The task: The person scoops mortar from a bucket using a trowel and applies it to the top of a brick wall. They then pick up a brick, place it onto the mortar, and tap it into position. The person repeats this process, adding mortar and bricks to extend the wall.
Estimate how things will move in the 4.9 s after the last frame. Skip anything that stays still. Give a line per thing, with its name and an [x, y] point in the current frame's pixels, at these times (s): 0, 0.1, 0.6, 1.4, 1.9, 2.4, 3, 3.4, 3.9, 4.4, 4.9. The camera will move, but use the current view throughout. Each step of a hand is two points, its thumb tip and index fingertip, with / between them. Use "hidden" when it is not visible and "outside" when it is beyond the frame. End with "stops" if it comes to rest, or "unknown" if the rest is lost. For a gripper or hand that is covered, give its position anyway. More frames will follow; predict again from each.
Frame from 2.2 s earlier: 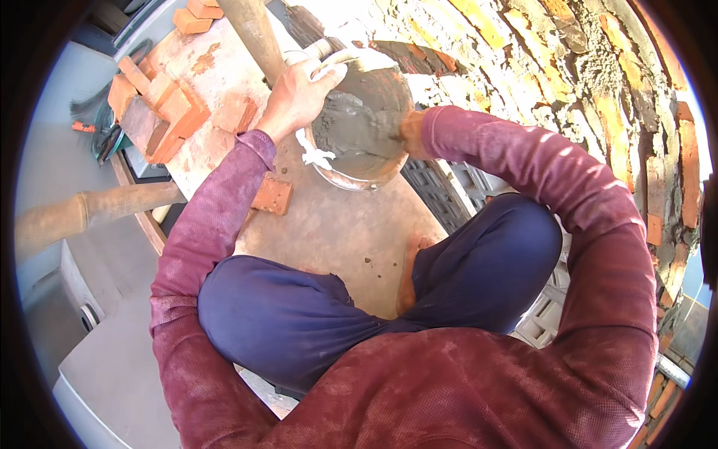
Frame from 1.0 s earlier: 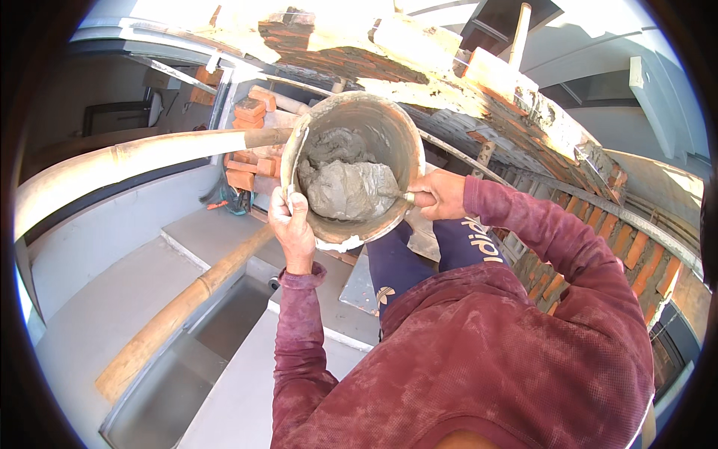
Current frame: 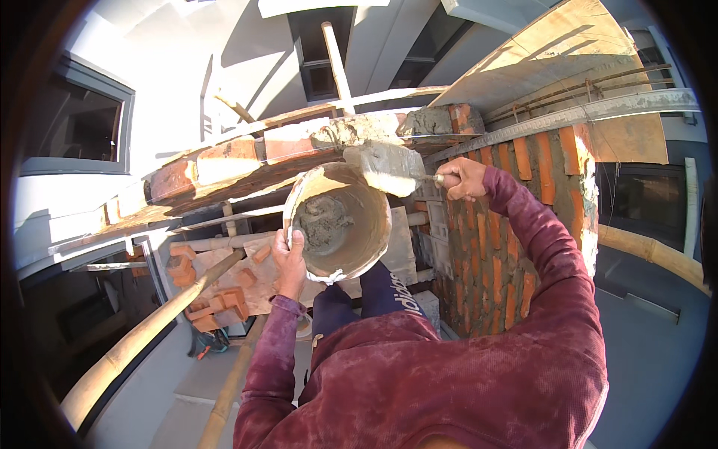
mortar bucket with white-tied handle: [337, 222] [332, 224] [306, 265] [296, 272] [297, 275] [294, 275] [300, 277] [305, 277] [298, 279] [300, 279] [293, 271]
pointed steel trowel: [393, 168] [403, 142] [416, 128] [400, 159] [413, 156] [405, 159] [418, 143] [420, 144] [406, 164] [438, 155] [360, 235]
left hand: [297, 231]/[298, 236] [293, 234]/[294, 241] [271, 280]/[274, 286] [258, 292]/[260, 301] [262, 292]/[263, 299] [260, 293]/[261, 297] [269, 291]/[270, 299] [275, 293]/[275, 293] [269, 298]/[271, 303] [269, 298]/[270, 300] [251, 266]/[255, 274]
right hand: [453, 196]/[442, 190] [459, 165]/[449, 157] [450, 154]/[443, 136] [415, 188]/[422, 189] [420, 179]/[425, 183] [417, 184]/[422, 186] [431, 169]/[438, 166] [439, 173]/[445, 168] [435, 195]/[440, 186] [458, 181]/[461, 177] [412, 265]/[409, 252]

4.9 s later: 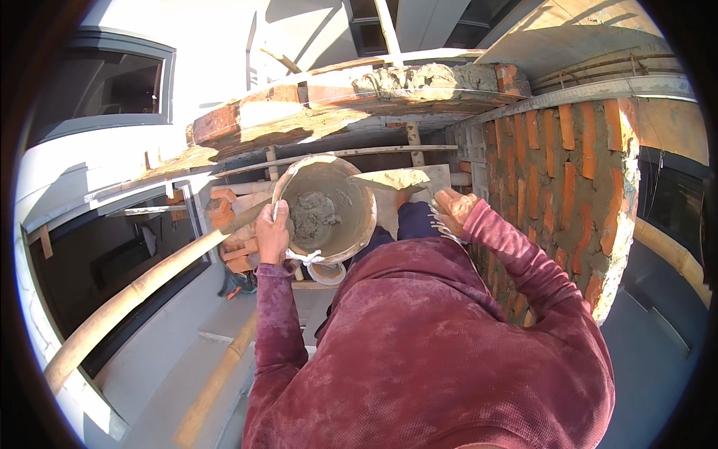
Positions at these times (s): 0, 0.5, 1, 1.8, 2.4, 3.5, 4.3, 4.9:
mortar bucket with white-tied handle: [324, 209] [282, 216] [250, 209] [288, 217] [296, 188] [310, 258] [319, 227] [317, 222]
pointed steel trowel: [395, 180] [315, 199] [255, 180] [328, 196] [312, 207] [443, 78] [436, 102] [436, 105]
left hand: [283, 201]/[287, 210] [245, 202]/[240, 199] [207, 195]/[208, 186] [280, 184]/[260, 185] [252, 214]/[256, 220] [278, 287]/[287, 291] [281, 250]/[287, 256] [280, 240]/[283, 249]
right hand: [444, 217]/[442, 203] [367, 212]/[348, 188] [316, 190]/[292, 166] [351, 203]/[349, 193] [365, 218]/[373, 216] [472, 102]/[467, 83] [440, 135]/[448, 135] [443, 135]/[450, 134]

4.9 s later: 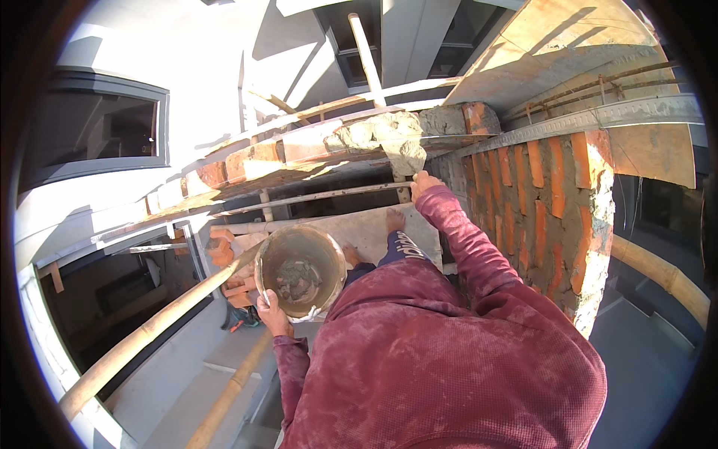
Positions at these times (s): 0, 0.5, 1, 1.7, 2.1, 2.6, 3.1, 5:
mortar bucket with white-tied handle: [301, 273] [302, 276] [308, 269] [311, 277] [306, 259] [267, 264] [238, 260] [302, 252]
pointed steel trowel: [405, 154] [395, 153] [416, 162] [413, 161] [326, 231] [265, 235] [244, 230] [452, 130]
left hand: [268, 290]/[272, 297] [269, 293]/[273, 300] [277, 283]/[279, 289] [284, 294]/[288, 298] [267, 259]/[273, 267] [227, 247]/[229, 252] [194, 241]/[201, 234] [265, 264]/[267, 274]
right hand: [412, 184]/[420, 182] [423, 183]/[426, 176] [438, 192]/[443, 187] [446, 193]/[449, 184] [378, 246]/[371, 233] [323, 248]/[303, 226] [294, 241]/[274, 221] [488, 166]/[486, 158]

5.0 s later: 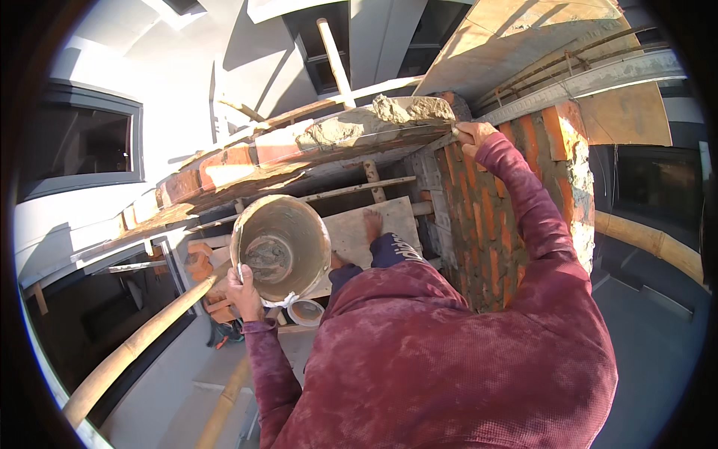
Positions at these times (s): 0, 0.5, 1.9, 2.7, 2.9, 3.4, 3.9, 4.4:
mortar bucket with white-tied handle: [280, 249] [281, 256] [290, 225] [281, 258] [272, 288] [300, 299] [289, 287] [262, 278]
pointed steel trowel: [424, 116] [362, 189] [275, 236] [374, 154] [400, 113] [379, 163] [357, 185] [335, 207]
left hand: [244, 263]/[246, 275] [235, 266]/[240, 274] [234, 249]/[224, 249] [256, 275]/[254, 278] [260, 307]/[255, 309] [287, 327]/[289, 324] [273, 313]/[280, 309] [246, 304]/[251, 300]
right hand: [462, 147]/[459, 140] [424, 223]/[412, 199] [322, 259]/[314, 239] [424, 188]/[421, 184] [432, 152]/[433, 139] [419, 193]/[423, 183] [380, 223]/[388, 217] [362, 221]/[373, 216]

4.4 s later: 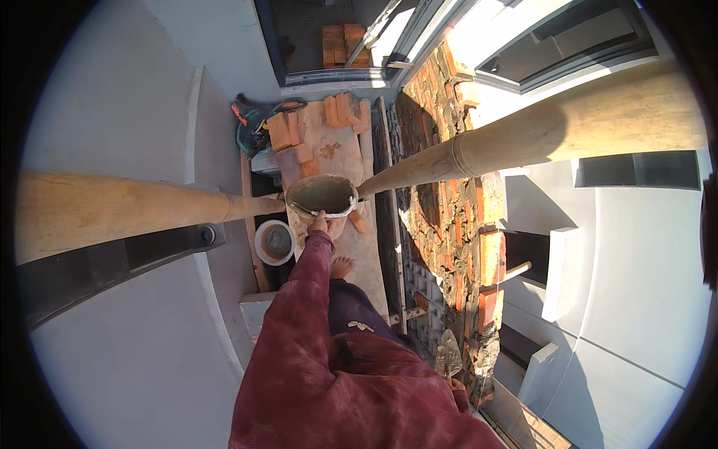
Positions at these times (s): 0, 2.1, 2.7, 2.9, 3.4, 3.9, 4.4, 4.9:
mortar bucket with white-tied handle: [322, 201] [309, 104] stops
pointed steel trowel: [448, 355] [277, 380] [347, 384] [375, 366] [393, 351] [367, 351] [362, 326] [371, 349]
mortar bucket with wire handle: hidden [273, 372] [345, 374] [371, 355] [383, 339] stops
left hand: [321, 209]/[321, 210] [414, 141]/[420, 89] [431, 173]/[446, 150] [348, 287]/[358, 259] [323, 309]/[337, 291] [321, 301]/[331, 291] [322, 299]/[330, 290] [328, 296]/[339, 288]
right hand: [444, 380]/[444, 383] [252, 372]/[254, 372] [323, 382]/[322, 384] [354, 361]/[353, 363] [374, 350]/[372, 350] [349, 355]/[350, 359] [354, 325]/[352, 323] [357, 345]/[353, 347]

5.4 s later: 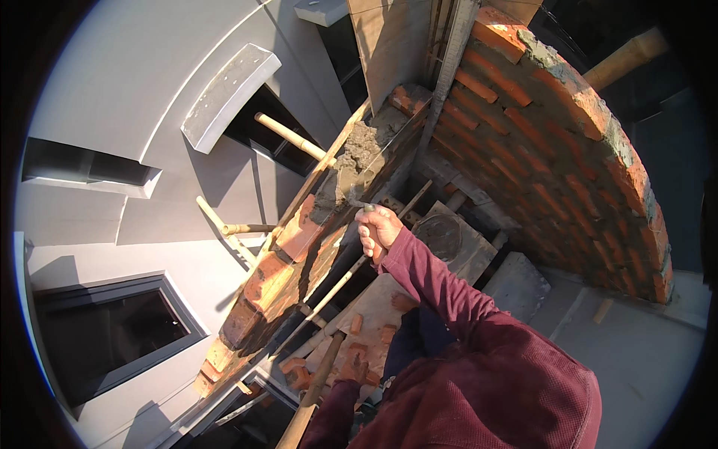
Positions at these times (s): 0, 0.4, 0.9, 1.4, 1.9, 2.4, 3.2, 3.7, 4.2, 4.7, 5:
pointed steel trowel: [350, 185] [377, 162] [395, 178] [412, 156] [394, 215] [371, 182] [468, 224] [455, 233] [440, 244] [368, 279] [474, 234]
red brick with a dark face: [349, 400] [349, 400] [349, 400] [349, 400] [349, 400] [349, 400] [349, 400] [362, 392] [354, 383] [339, 380] [357, 316]
left hand: [367, 362]/[356, 355] [374, 382]/[366, 377] [386, 378]/[377, 373] [396, 373]/[389, 370] [410, 367]/[404, 364] [409, 381]/[405, 376] [405, 375]/[406, 377] [367, 387]/[375, 390] [367, 399]/[375, 386] [368, 398]/[361, 355] [366, 350]/[335, 292]
right hand: [360, 216]/[362, 220] [394, 210]/[389, 219] [422, 204]/[433, 201] [428, 172]/[438, 180] [420, 233]/[427, 249] [378, 195]/[361, 206] [480, 243]/[484, 233] [508, 226]/[514, 219] [466, 270]/[472, 260] [389, 334]/[396, 326] [474, 283]/[480, 284]

